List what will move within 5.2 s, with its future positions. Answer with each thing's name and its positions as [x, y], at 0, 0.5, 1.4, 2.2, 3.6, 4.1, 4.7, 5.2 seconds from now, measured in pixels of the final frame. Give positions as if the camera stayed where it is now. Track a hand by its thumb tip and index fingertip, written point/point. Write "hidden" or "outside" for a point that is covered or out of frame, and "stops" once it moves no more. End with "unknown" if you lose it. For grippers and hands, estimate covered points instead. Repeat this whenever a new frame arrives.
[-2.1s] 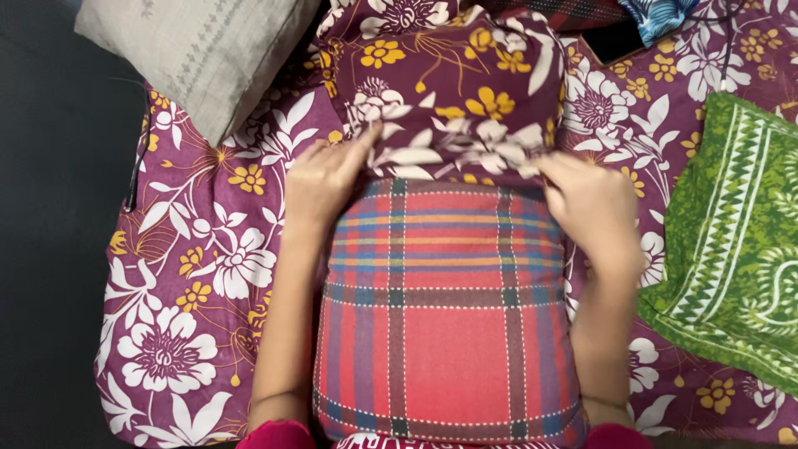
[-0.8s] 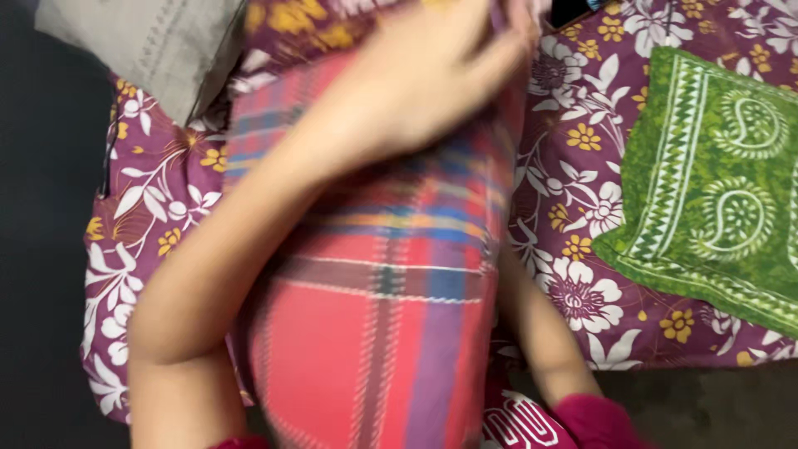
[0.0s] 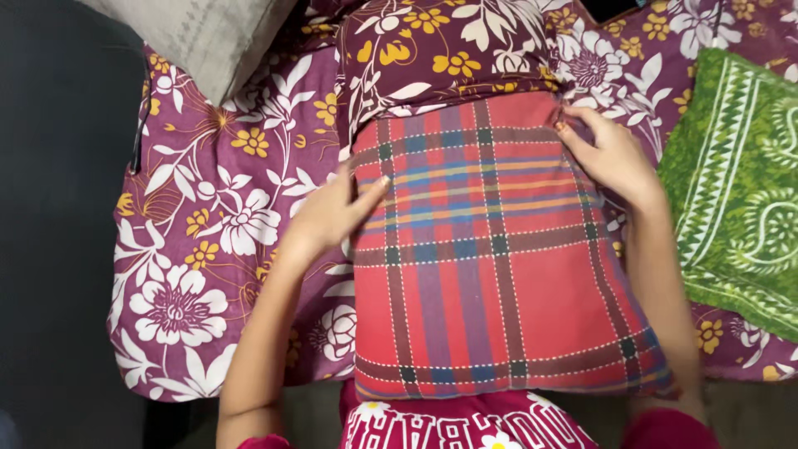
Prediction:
red plaid pillow: [480, 218] [468, 222] [460, 210] [467, 232] [469, 267] [473, 250] [465, 242] [467, 245]
maroon floral pillowcase: [443, 50] [444, 48] [449, 40] [449, 54] [462, 81] [457, 80] [453, 78] [451, 83]
left hand: [381, 176]/[347, 146] [425, 79]/[435, 42] [397, 77]/[408, 55] [394, 139]/[403, 118] [594, 186]/[598, 175] [528, 145]/[532, 134] [338, 137]/[352, 98] [344, 167]/[356, 131]
right hand: [558, 122]/[569, 93] [516, 88]/[502, 74] [477, 134]/[471, 125] [441, 163]/[445, 154] [536, 201]/[541, 173] [550, 154]/[573, 132] [587, 135]/[570, 119] [582, 166]/[567, 127]

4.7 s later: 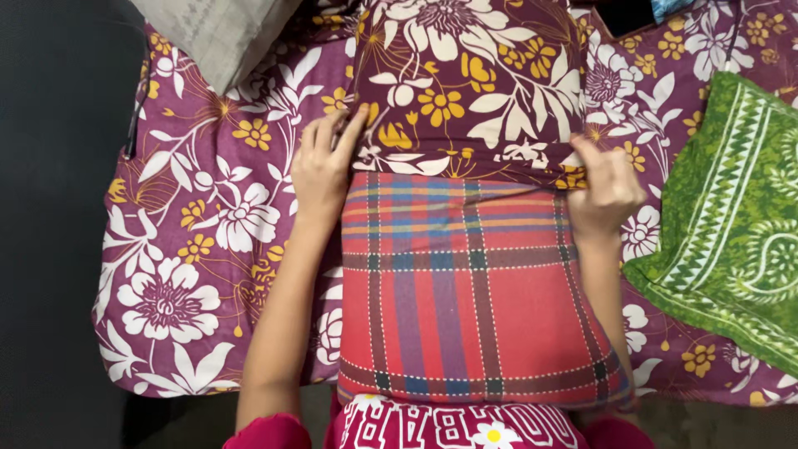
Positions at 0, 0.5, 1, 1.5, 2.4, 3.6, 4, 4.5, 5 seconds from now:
red plaid pillow: [469, 256] [471, 260] [470, 284] [463, 281] [472, 259] [454, 244] [450, 243] [444, 242] [448, 257]
maroon floral pillowcase: [468, 87] [465, 92] [471, 120] [464, 121] [454, 30] [452, 60] [458, 60] [456, 66] [445, 85]
left hand: [344, 140]/[362, 101] [350, 172]/[365, 136] [394, 200]/[419, 184] [338, 220]/[334, 178] [700, 113]/[688, 22] [421, 98]/[419, 89] [445, 117]/[457, 91] [409, 102]/[422, 80] [400, 165]/[410, 148]
right hand: [597, 154]/[582, 137] [590, 185]/[579, 145] [580, 203]/[560, 197] [589, 239]/[574, 188] [639, 136]/[602, 95] [464, 163]/[503, 135] [526, 123]/[541, 134] [454, 194]/[450, 166] [442, 184]/[448, 174]

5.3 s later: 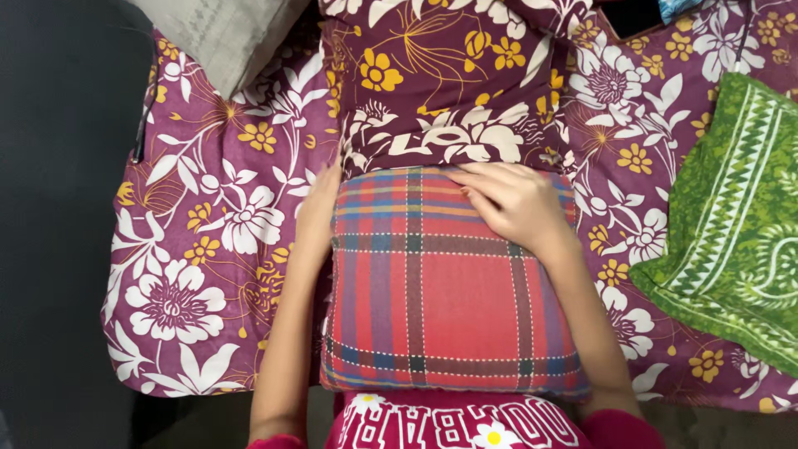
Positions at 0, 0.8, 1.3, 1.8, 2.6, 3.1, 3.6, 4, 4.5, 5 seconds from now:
red plaid pillow: [449, 249] [458, 263] [463, 280] [455, 260] [455, 245] [455, 255] [452, 266] [453, 256] stops
maroon floral pillowcase: [446, 87] [450, 88] [456, 102] [452, 97] [449, 70] [449, 84] [437, 91] [449, 90] stops
left hand: [335, 189]/[338, 146] [533, 144]/[541, 133] [515, 206]/[544, 192] [412, 151]/[441, 131] [432, 125]/[439, 101] [458, 177]/[464, 149] [459, 210]/[466, 181] [429, 78]/[417, 67] [422, 71]/[410, 60] [431, 78]/[416, 63]
right hand: [474, 189]/[461, 173] [533, 246]/[556, 192] [538, 223]/[555, 208] [570, 166]/[572, 131] [496, 156]/[512, 119] [516, 163]/[513, 154] [608, 2]/outside [498, 88]/[505, 83] [485, 90]/[494, 83] [517, 76]/[520, 80]

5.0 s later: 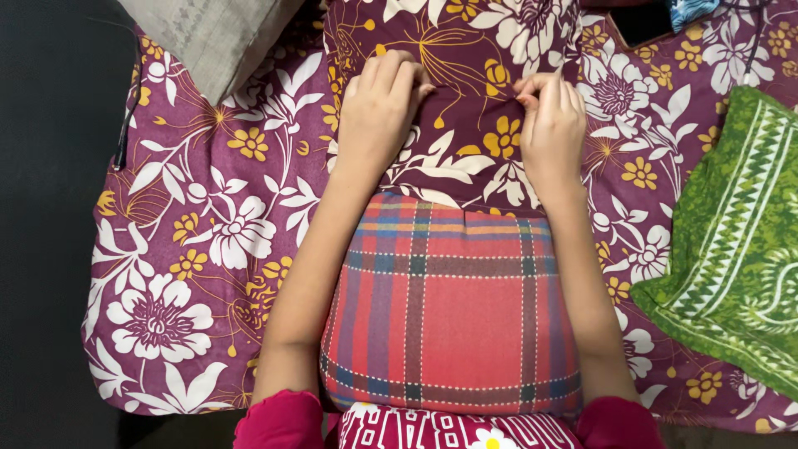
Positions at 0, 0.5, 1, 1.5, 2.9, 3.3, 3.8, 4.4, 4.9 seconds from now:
maroon floral pillowcase: [451, 100] [459, 98] [459, 98] [461, 94] [452, 104] [456, 91] [460, 102] [461, 96] [457, 74]
left hand: [435, 90]/[419, 73] [439, 97]/[433, 86] [449, 109]/[441, 100] [416, 82]/[407, 83] [368, 73]/[358, 89] [396, 70]/[388, 65] [421, 87]/[409, 82] [432, 94]/[431, 85] [448, 169]/[440, 126]
right hand: [526, 90]/[529, 95] [513, 96]/[518, 92] [508, 100]/[514, 100] [521, 90]/[524, 91] [559, 75]/[556, 95] [536, 83]/[540, 88] [523, 88]/[528, 95] [503, 107]/[505, 101] [467, 189]/[474, 152]

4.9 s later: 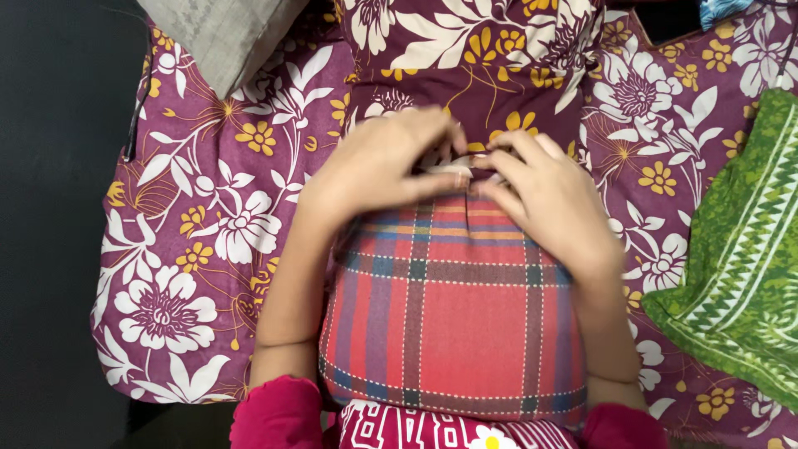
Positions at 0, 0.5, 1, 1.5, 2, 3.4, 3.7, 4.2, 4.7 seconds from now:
red plaid pillow: [454, 281] [462, 277] [461, 279] [461, 295] [468, 288] [451, 298] [454, 290] [453, 288] [469, 301]
maroon floral pillowcase: [468, 81] [472, 84] [469, 87] [496, 95] [493, 97] [478, 121] [477, 124] [468, 123] [513, 142]
left hand: [456, 178]/[448, 134] [454, 170]/[455, 139] [461, 168]/[454, 145] [484, 205]/[480, 156] [473, 168]/[471, 138] [345, 238]/[343, 205] [332, 214]/[346, 185] [384, 107]/[393, 84] unknown
right hand: [475, 198]/[483, 161] [490, 173]/[498, 159] [538, 160]/[525, 139] [525, 210]/[523, 190] [530, 191]/[539, 159] [596, 251]/[580, 197] [587, 242]/[590, 188] [619, 233]/[577, 140] [680, 203]/[643, 143]

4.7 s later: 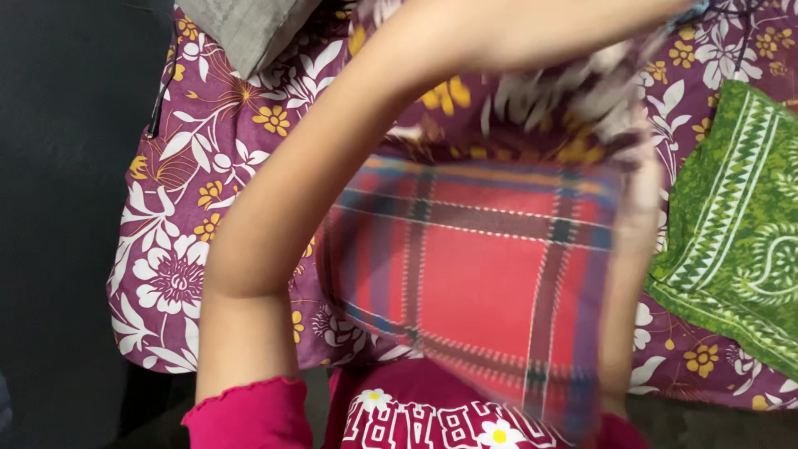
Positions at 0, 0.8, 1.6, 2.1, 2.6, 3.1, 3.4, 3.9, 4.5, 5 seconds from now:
red plaid pillow: [474, 243] [467, 218] [460, 247] [463, 223] [467, 227] [482, 237] [468, 235] [469, 240] [461, 231] [473, 219]
maroon floral pillowcase: [511, 94] [480, 71] [478, 90] [473, 95] [474, 103] [487, 96] [471, 98] [473, 95] [482, 100] [489, 87]
right hand: [655, 132]/[623, 89] [543, 149]/[530, 132] [457, 194]/[460, 181] [386, 284]/[381, 204] [393, 214]/[408, 174] [558, 182]/[576, 150] [591, 163]/[586, 151] [553, 239]/[576, 200] [542, 214]/[549, 201] [561, 172]/[552, 151]

